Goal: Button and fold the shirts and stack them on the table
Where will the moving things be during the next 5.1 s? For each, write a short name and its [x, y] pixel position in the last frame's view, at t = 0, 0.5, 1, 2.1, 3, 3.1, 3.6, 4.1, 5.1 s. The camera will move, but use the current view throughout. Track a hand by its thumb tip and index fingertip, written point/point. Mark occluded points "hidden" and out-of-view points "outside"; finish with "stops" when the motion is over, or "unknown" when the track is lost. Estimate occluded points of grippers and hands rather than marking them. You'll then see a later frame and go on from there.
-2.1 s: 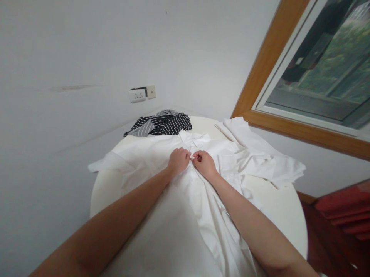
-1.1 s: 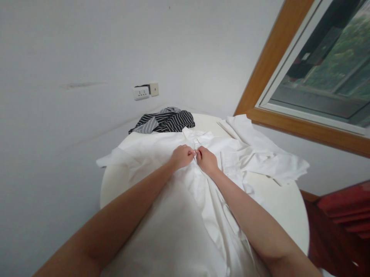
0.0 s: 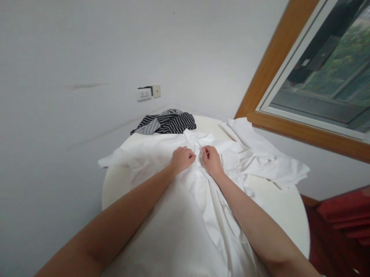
white button-up shirt: [194, 195] [194, 194] [194, 194] [198, 197] [200, 198] stops
left hand: [194, 155]/[192, 158] [193, 158]/[200, 153] [192, 159]/[195, 152] [195, 157]/[197, 152] [206, 157]/[208, 156] [206, 157]/[207, 156] [203, 158]/[204, 160] [203, 158]/[204, 161] [203, 165]/[203, 165]
right hand: [206, 153]/[201, 150] [200, 156]/[200, 150] [200, 155]/[200, 147] [220, 160]/[220, 165] [221, 159]/[220, 162] [220, 158]/[222, 162] [222, 164]/[222, 163] [233, 175]/[233, 177] [212, 170]/[212, 162]

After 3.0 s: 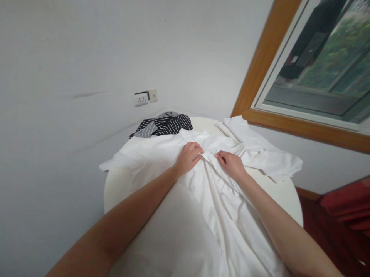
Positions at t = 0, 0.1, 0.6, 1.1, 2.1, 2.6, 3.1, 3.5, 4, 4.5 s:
left hand: [201, 156]/[204, 154] [201, 155]/[203, 155] [199, 156]/[201, 159] [199, 156]/[200, 159] [200, 163]/[199, 163] [194, 163]/[200, 163] [198, 163]/[202, 160] [191, 159]/[199, 154] [190, 171]/[193, 172] [196, 177]/[195, 175]
right hand: [216, 156]/[216, 159] [216, 156]/[218, 159] [217, 161]/[218, 160] [229, 171]/[229, 173] [208, 167]/[208, 159] [201, 178]/[199, 184] [207, 184]/[207, 191] [200, 183]/[199, 180] [203, 176]/[197, 176] [204, 176]/[200, 177]

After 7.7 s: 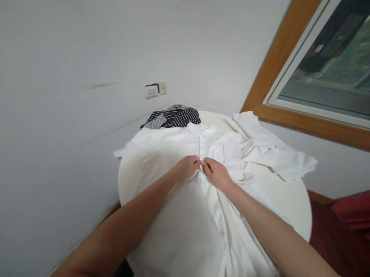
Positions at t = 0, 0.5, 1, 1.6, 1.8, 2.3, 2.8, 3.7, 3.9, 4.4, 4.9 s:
left hand: [199, 162]/[198, 168] [201, 161]/[199, 168] [201, 162]/[199, 167] [196, 155]/[199, 148] [195, 157]/[196, 149] [193, 155]/[194, 146] [193, 145]/[189, 137] [192, 145]/[189, 137] [191, 143]/[189, 136] [187, 140]/[187, 136] [174, 136]/[172, 133]
right hand: [203, 163]/[205, 170] [205, 162]/[205, 168] [204, 159]/[208, 169] [214, 158]/[212, 153] [213, 164]/[214, 153] [214, 162]/[215, 154] [209, 149]/[214, 142] [207, 145]/[213, 139] [209, 144]/[212, 139] [212, 162]/[212, 152] [221, 140]/[225, 139]

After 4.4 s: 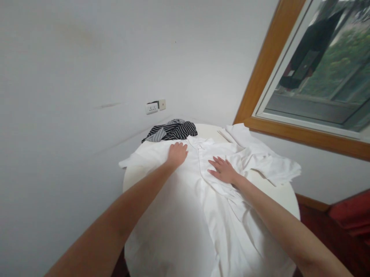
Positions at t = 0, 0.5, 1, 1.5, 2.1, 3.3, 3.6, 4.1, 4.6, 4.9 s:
white button-up shirt: [203, 195] [200, 190] [198, 177] [196, 165] [198, 168] [201, 172] stops
left hand: [187, 152]/[186, 148] [174, 148]/[172, 145] [172, 123]/[170, 124] [181, 132]/[180, 128] [201, 167]/[198, 166] [198, 168]/[198, 168] [198, 168]/[198, 168] [206, 174]/[196, 171] [201, 178]/[199, 179] [197, 171]/[193, 168]
right hand: [210, 171]/[210, 161] [218, 150]/[221, 149] [227, 128]/[226, 128] [217, 134]/[216, 129] [214, 170]/[217, 164] [223, 170]/[222, 172] [226, 187]/[226, 191] [214, 175]/[216, 170] [209, 179]/[208, 176] [215, 178]/[214, 181]

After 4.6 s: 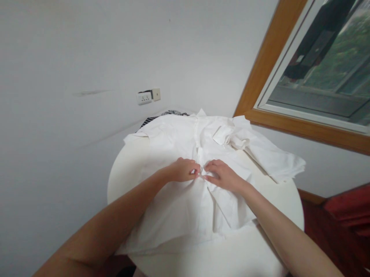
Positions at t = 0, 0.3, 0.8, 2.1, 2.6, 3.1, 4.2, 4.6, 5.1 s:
left hand: [196, 176]/[195, 176] [193, 167]/[188, 164] [182, 160]/[176, 162] [173, 154]/[179, 149] [187, 152]/[189, 147] stops
right hand: [206, 177]/[205, 173] [212, 175]/[211, 179] [230, 158]/[234, 159] [199, 154]/[202, 159] [197, 149]/[198, 154] [192, 162]/[193, 156] [202, 193]/[199, 193] [202, 204]/[193, 206] [196, 229]/[193, 230]

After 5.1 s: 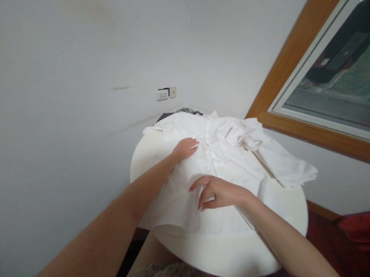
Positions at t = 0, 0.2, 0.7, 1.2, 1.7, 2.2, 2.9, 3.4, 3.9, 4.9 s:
left hand: [197, 148]/[200, 143] [197, 147]/[199, 143] [186, 159]/[189, 152] [188, 158]/[188, 150] [173, 145]/[174, 139] [188, 141]/[188, 136] [205, 153]/[203, 145] [204, 153]/[204, 145] [203, 155]/[212, 150] [203, 155]/[211, 152]
right hand: [202, 210]/[199, 211] [207, 213]/[203, 212] [211, 211]/[203, 212] [207, 204]/[199, 206] [205, 204]/[198, 205] [206, 204]/[198, 205] [213, 172]/[216, 166] [220, 172]/[219, 172] [214, 176]/[215, 180] [220, 209]/[215, 212]

